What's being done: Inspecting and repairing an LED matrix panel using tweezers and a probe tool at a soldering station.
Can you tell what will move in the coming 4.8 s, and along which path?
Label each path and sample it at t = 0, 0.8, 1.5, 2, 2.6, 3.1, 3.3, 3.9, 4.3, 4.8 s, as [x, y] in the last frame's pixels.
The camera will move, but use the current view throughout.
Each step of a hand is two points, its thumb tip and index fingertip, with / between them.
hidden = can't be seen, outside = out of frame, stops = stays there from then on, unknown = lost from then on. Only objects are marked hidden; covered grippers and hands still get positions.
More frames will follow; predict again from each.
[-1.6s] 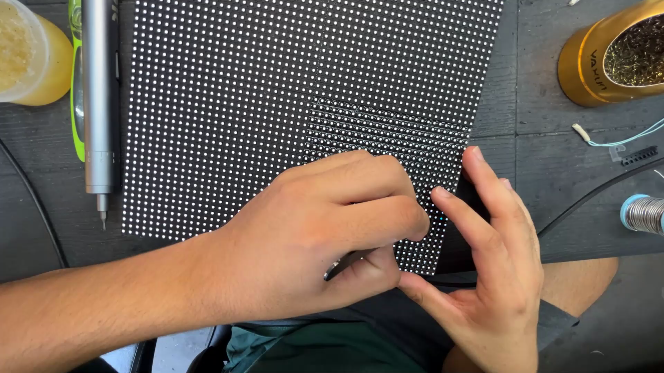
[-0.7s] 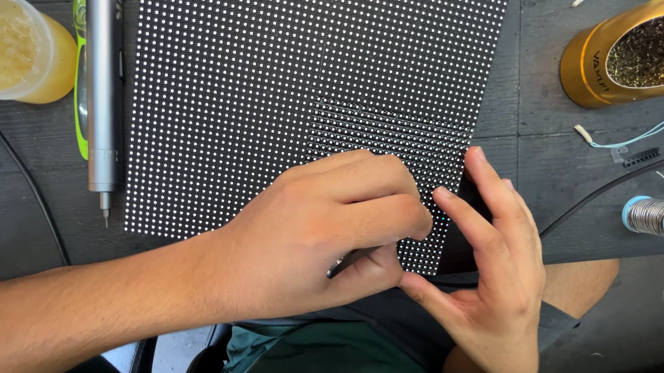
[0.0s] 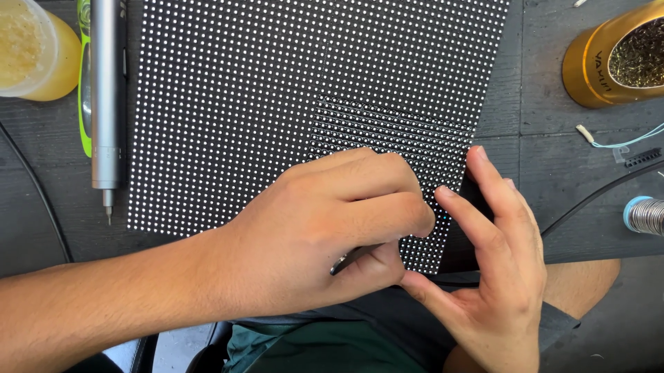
black tweezers: [357, 254] [359, 256] [361, 257] [363, 255] [369, 252] [368, 252] [368, 252] [368, 254] [368, 255] [371, 250]

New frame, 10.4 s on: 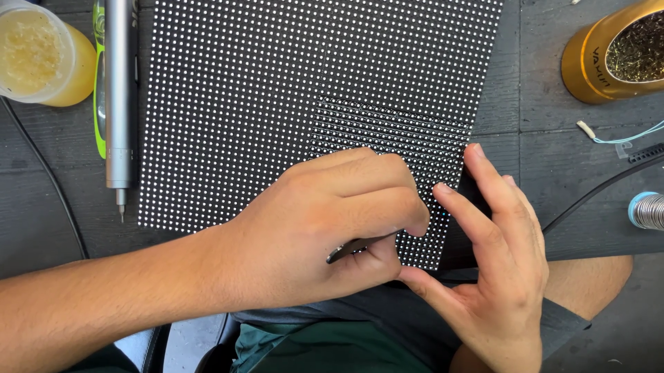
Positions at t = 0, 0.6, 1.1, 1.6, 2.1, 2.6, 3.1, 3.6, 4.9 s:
black tweezers: [362, 243] [364, 243] [365, 243] [360, 247] [361, 251] [360, 246] [360, 248] [363, 246] [406, 225]
left hand: [388, 226]/[417, 234] [390, 223]/[420, 232] [390, 225]/[420, 235] [395, 229]/[418, 236] [402, 233]/[423, 237] [400, 226]/[419, 231] [401, 225]/[422, 230] [399, 221]/[427, 228] [427, 215]/[454, 216]

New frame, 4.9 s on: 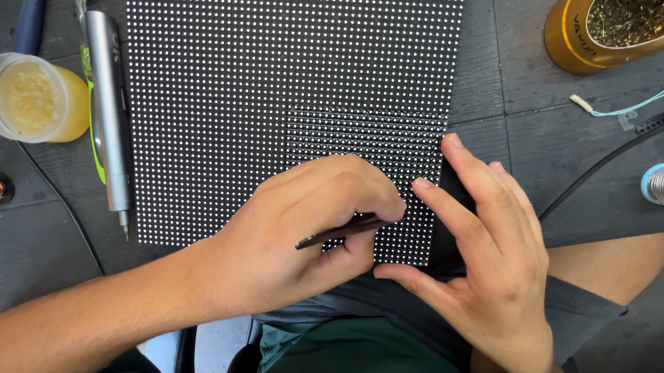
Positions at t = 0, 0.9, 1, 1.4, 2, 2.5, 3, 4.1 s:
black tweezers: [348, 230] [348, 197] [351, 198] [348, 195] [345, 192] [347, 197] [345, 201] [344, 202]
left hand: [370, 218]/[395, 216] [363, 205]/[394, 198] [363, 206]/[393, 200] [361, 203]/[386, 197] [359, 198]/[380, 195] [359, 205]/[383, 202] [355, 209]/[379, 208] [351, 205]/[379, 209]

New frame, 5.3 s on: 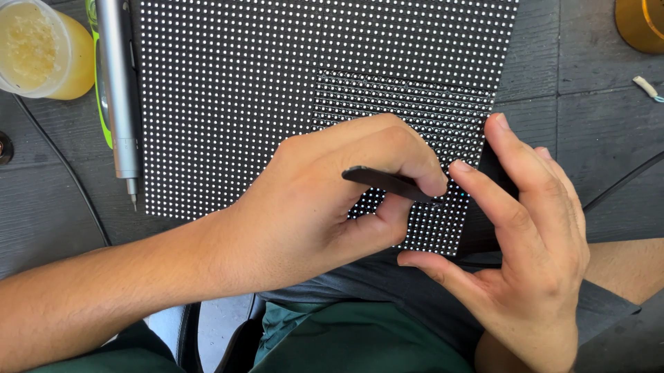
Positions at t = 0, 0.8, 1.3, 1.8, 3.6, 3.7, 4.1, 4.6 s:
black tweezers: [389, 183] [385, 193] [384, 196] [386, 201] hidden hidden [389, 161] [381, 179]
left hand: [397, 184]/[432, 195] [391, 187]/[429, 198] [390, 187]/[428, 202] [386, 193]/[431, 206] unknown
right hand: [400, 257]/[464, 164] [398, 258]/[459, 164] [399, 254]/[460, 164] [399, 258]/[461, 167] [615, 221]/[592, 146] [542, 238]/[531, 181] [427, 258]/[494, 158] [430, 252]/[484, 155]

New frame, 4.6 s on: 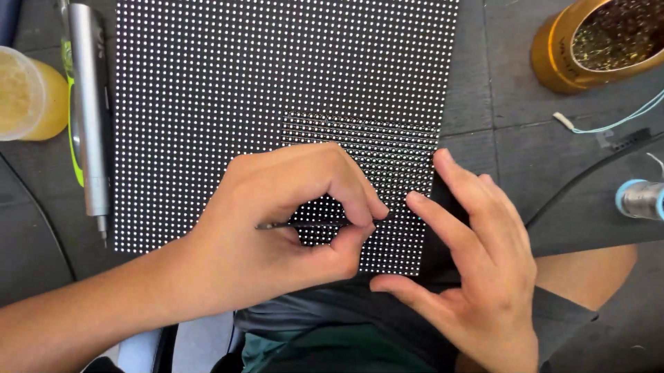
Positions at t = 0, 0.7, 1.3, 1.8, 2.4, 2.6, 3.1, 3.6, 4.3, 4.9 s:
left hand: [370, 224]/[363, 229] [367, 230]/[347, 237] [365, 227]/[345, 235] [365, 223]/[346, 233] [364, 224]/[344, 232] [365, 225]/[343, 232] [360, 221]/[341, 235] [364, 223]/[342, 236] stops

